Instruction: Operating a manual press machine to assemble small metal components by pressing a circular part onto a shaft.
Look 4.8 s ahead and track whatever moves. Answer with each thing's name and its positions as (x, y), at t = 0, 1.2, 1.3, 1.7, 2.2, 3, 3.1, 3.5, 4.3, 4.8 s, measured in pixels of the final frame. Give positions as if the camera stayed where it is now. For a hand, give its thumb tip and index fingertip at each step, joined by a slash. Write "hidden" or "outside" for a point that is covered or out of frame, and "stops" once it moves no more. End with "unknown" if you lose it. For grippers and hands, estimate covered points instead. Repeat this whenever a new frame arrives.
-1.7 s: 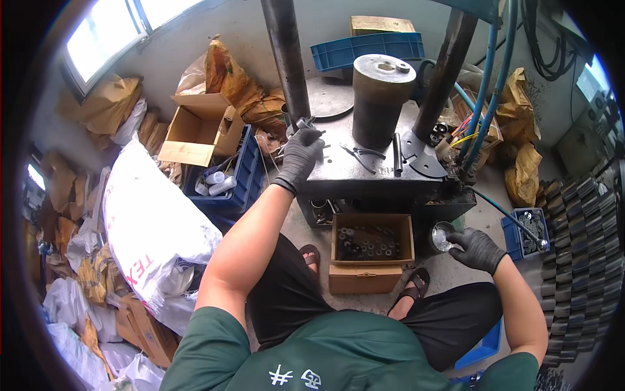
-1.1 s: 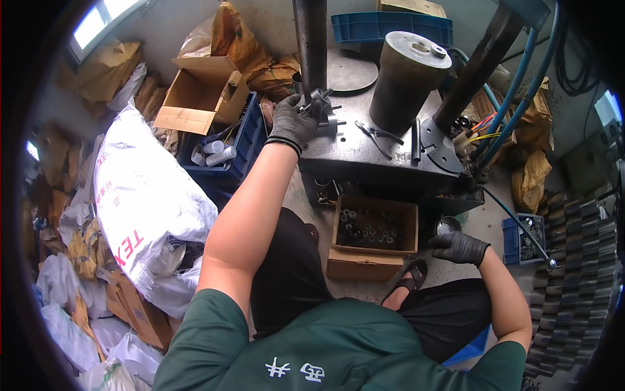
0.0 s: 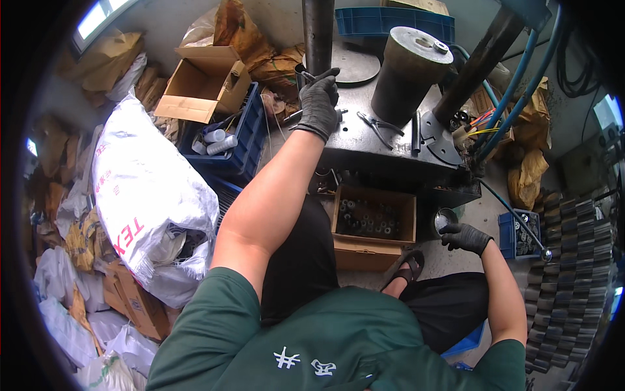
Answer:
metal shaft with weights (first): (314, 80) (364, 114) (364, 113) (364, 120) (368, 117) (371, 116) (369, 114) (365, 112) (368, 112) (372, 113)
left hand: (329, 73)/(329, 63) (377, 136)/(384, 128) (374, 138)/(380, 128) (373, 141)/(386, 127) (374, 139)/(389, 125) (378, 140)/(386, 125) (376, 138)/(384, 122) (368, 136)/(380, 119) (371, 135)/(382, 118) (371, 138)/(384, 124)
right hand: (444, 239)/(441, 236) (358, 223)/(360, 210) (356, 223)/(361, 208) (357, 224)/(359, 212) (359, 228)/(360, 216) (375, 222)/(375, 216) (374, 223)/(375, 217) (372, 226)/(370, 217) (367, 222)/(365, 214) (373, 223)/(373, 216)

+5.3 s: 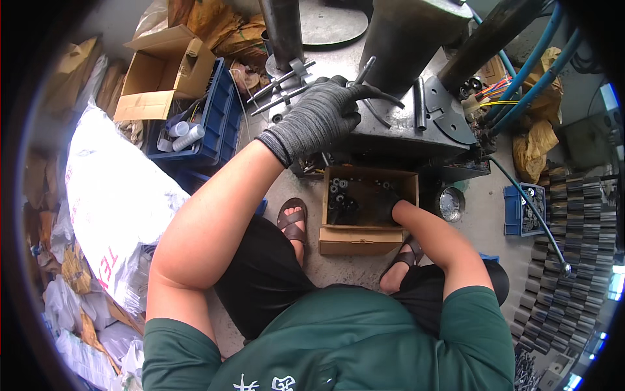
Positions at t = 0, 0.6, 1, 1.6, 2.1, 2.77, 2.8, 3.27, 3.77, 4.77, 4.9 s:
metal shaft with weights (first): (356, 83) (355, 73) (333, 89) (337, 97) (361, 99) (365, 88) (370, 89) outside outside outside outside
blue press lever with ball knob: (533, 207) (533, 207) (533, 207) (533, 207) (533, 207) (533, 207) (533, 207) (533, 207) (533, 207) (507, 205) (503, 207)
small metal bearing (second): hidden hidden hidden (481, 87) outside outside outside outside outside outside outside
left hand: (353, 111)/(375, 91) (361, 88)/(328, 19) (335, 77)/(336, 76) (350, 93)/(353, 97) (391, 110)/(390, 110) (386, 125)/(377, 102) (389, 127)/(378, 99) outside outside outside outside
right hand: (364, 215)/(364, 200) (456, 144)/(454, 129) (441, 120)/(446, 108) (477, 93)/(479, 91) outside (429, 206)/(427, 191) (423, 217)/(420, 202) (418, 216)/(416, 211) (428, 236)/(422, 226) (515, 275)/(516, 261) (503, 279)/(507, 271)

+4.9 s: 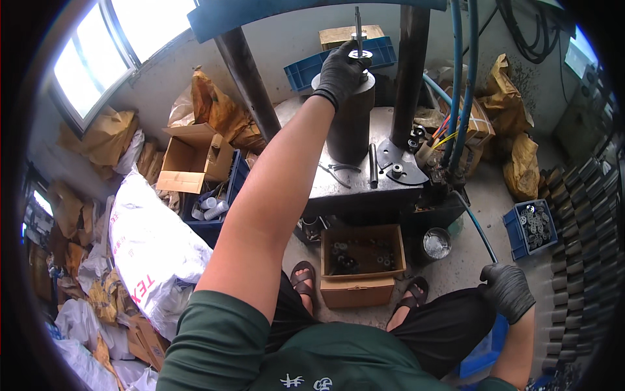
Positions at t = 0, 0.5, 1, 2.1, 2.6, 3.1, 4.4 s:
metal shaft with weights (first): (359, 51) (359, 51) (359, 51) (359, 52) (360, 53) (361, 53) (391, 269)
blue press lever with ball knob: (478, 228) (483, 224) (493, 201) (482, 218) (481, 216) (496, 173) (495, 213)
left hand: (366, 63)/(357, 47) (368, 61)/(360, 47) (370, 61)/(365, 58) (372, 60)/(362, 55) (370, 60)/(362, 55) (372, 66)/(365, 54) (371, 259)/(394, 249)
right hand: (482, 288)/(486, 279) (490, 275)/(494, 271) (526, 187)/(527, 176) (500, 258)/(495, 244) (502, 254)/(497, 243) (525, 113)/(523, 105) (406, 229)/(386, 233)

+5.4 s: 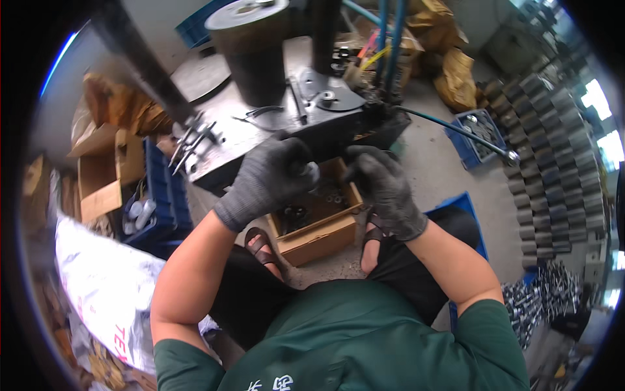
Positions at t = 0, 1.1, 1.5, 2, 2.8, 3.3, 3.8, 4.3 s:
metal shaft with weights (first): (311, 174) (447, 230) (524, 306) (506, 358) (507, 347) hidden hidden hidden
left hand: (309, 169)/(302, 160) (292, 147)/(305, 137) (281, 141)/(284, 131) (272, 140)/(280, 137) (245, 126)/(250, 119) (202, 113)/(207, 104) (172, 139)/(174, 136) (197, 155)/(196, 160)
right hand: (363, 159)/(349, 153) (461, 210)/(446, 188) (535, 297)/(542, 292) (522, 355)/(523, 359) (523, 348)/(520, 355) (543, 229)/(545, 226) (397, 175)/(376, 171) (366, 197)/(356, 190)

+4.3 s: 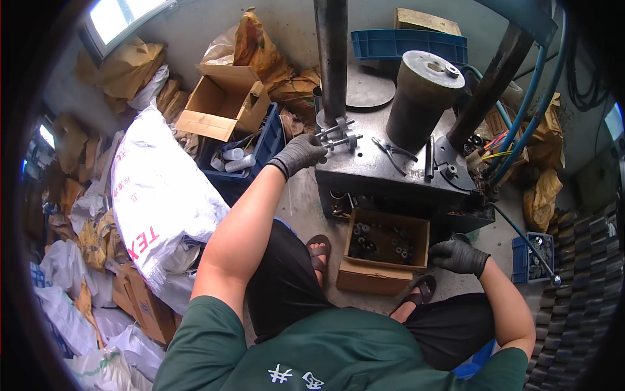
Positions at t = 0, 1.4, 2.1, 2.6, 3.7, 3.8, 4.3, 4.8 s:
metal shaft with weights (second): (337, 143) (369, 141) (375, 134) (379, 138) (370, 138) (376, 132) (445, 38) (452, 43)
small metal bearing (third): hidden hidden (469, 142) (456, 70) stops
left hand: (329, 150)/(323, 153) (379, 131)/(372, 124) (384, 140)/(377, 131) (388, 146)/(380, 149) (376, 157)/(373, 142) (385, 151)/(383, 132) (454, 55)/(449, 35) (462, 58)/(457, 42)
right hand: (438, 263)/(432, 254) (454, 212)/(454, 202) (464, 154)/(469, 148) (457, 67)/(460, 64) (431, 269)/(429, 256) (436, 265)/(436, 252) (429, 258)/(425, 249) (427, 266)/(420, 257)

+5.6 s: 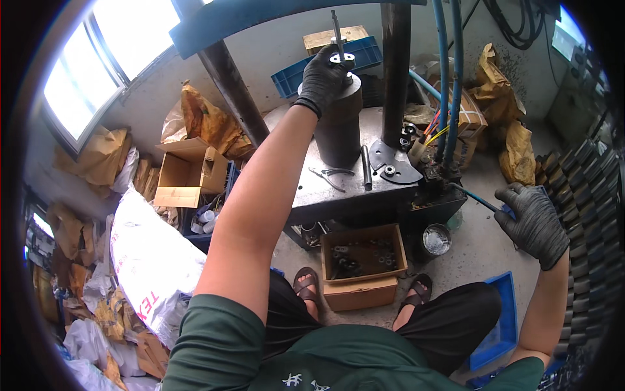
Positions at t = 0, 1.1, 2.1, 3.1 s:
blue press lever with ball knob: (483, 202) (478, 209) (480, 217) (489, 157)
right hand: (499, 216)/(500, 193) (500, 249)/(496, 236) (496, 261)/(492, 253) (507, 87)/(508, 81)

